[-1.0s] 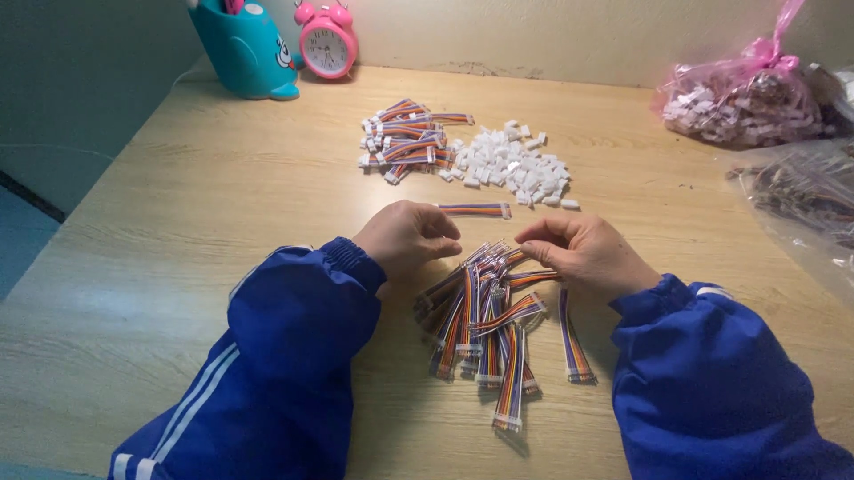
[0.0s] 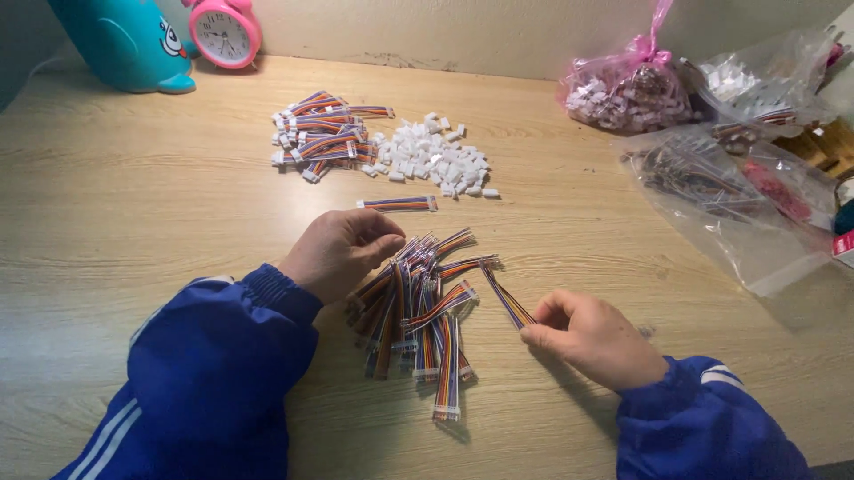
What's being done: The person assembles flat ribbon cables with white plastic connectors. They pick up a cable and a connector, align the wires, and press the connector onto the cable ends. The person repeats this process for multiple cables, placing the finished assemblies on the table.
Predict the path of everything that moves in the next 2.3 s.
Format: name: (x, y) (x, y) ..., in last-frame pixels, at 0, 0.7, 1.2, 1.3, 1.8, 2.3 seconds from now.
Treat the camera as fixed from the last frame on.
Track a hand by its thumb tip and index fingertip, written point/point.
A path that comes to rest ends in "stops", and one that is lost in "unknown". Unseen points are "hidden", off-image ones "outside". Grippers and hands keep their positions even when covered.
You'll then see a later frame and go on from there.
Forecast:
multicolored flat ribbon cable: (508, 300) (404, 142) (383, 147) (386, 150) (398, 148) (402, 145)
left hand: (399, 241)/(401, 245) (408, 150)/(411, 131) (405, 144)/(398, 141) (409, 147)/(404, 145) (415, 149)/(407, 156) (403, 145)/(398, 151)
right hand: (524, 334)/(537, 332) (433, 159)/(428, 161) (411, 158)/(416, 161) (417, 157)/(421, 163) (423, 152)/(431, 154) (430, 149)/(435, 151)

